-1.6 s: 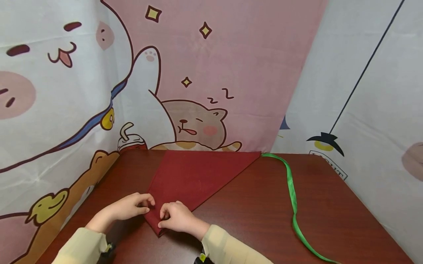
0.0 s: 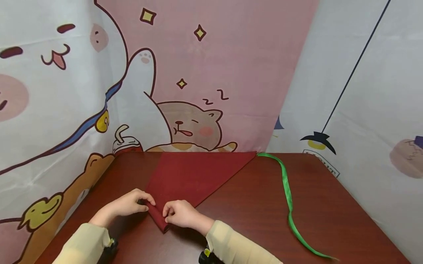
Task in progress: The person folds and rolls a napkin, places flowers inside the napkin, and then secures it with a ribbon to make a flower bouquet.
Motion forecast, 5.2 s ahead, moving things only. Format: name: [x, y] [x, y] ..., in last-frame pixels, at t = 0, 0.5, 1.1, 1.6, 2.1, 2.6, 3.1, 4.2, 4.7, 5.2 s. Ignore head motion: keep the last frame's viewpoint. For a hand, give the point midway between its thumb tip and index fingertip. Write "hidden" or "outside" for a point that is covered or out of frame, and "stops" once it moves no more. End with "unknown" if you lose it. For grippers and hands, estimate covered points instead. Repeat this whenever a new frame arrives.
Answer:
dark red cloth napkin: [187, 180] [187, 179] [187, 178] [188, 178] [188, 177] [189, 177] [189, 177] [192, 174] stops
left hand: [155, 208] [157, 205] [157, 199] [158, 198] [160, 196] [158, 197] [163, 197] [170, 197] [172, 197] [176, 195]
right hand: [169, 220] [166, 226] [171, 221] [173, 218] [169, 225] [171, 223] [175, 217] [178, 213] [185, 205] [189, 203]

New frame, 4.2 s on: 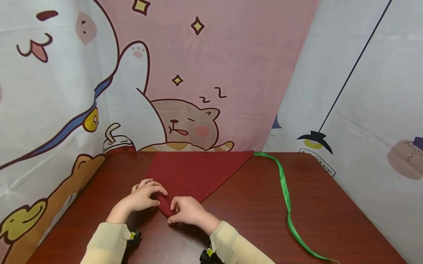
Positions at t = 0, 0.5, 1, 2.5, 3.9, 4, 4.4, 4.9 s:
left hand: [166, 201] [168, 200] [172, 198] [171, 195] [180, 191] [181, 191] stops
right hand: [175, 217] [181, 208] [186, 206] [183, 213] [189, 200] [190, 201] [193, 201] [191, 206]

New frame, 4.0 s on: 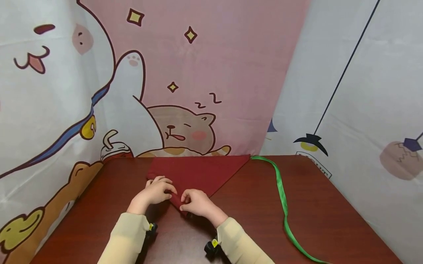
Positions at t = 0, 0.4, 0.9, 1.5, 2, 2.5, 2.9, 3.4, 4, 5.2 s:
dark red cloth napkin: [189, 176] [189, 176] [190, 176] [190, 176] [193, 176] [194, 174] [194, 174] stops
left hand: [177, 196] [181, 195] [180, 194] [178, 196] [181, 194] [183, 192] [186, 190] [187, 188] [190, 190] [192, 191]
right hand: [186, 206] [189, 206] [187, 211] [190, 206] [194, 201] [193, 200] [193, 206] [196, 199] [202, 195] [198, 200]

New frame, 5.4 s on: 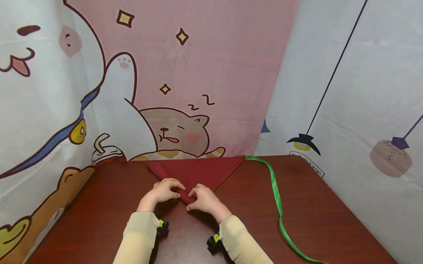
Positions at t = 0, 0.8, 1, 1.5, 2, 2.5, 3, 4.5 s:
right hand: [192, 204] [194, 204] [194, 203] [196, 201] [199, 198] [197, 196] [196, 199] [196, 202]

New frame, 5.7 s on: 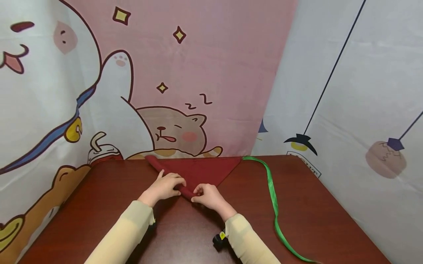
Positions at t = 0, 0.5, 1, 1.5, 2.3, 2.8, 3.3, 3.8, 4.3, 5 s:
left hand: [186, 191] [189, 190] [192, 189] [192, 189] [192, 188] [191, 189] [192, 190] stops
right hand: [197, 198] [199, 196] [201, 194] [199, 199] [200, 197] [201, 196] [204, 195] [207, 192] [205, 193] [201, 199]

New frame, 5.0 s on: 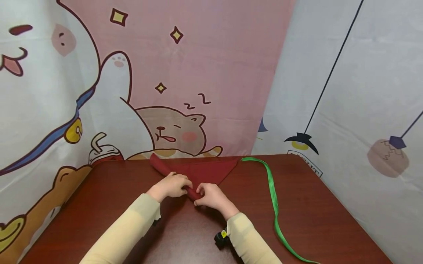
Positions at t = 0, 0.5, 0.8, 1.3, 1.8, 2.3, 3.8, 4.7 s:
left hand: [193, 192] [196, 190] [198, 191] [200, 191] [200, 192] [198, 194] [202, 192] [199, 196]
right hand: [200, 199] [205, 194] [207, 193] [209, 191] [203, 197] [202, 198] [206, 194] [203, 199]

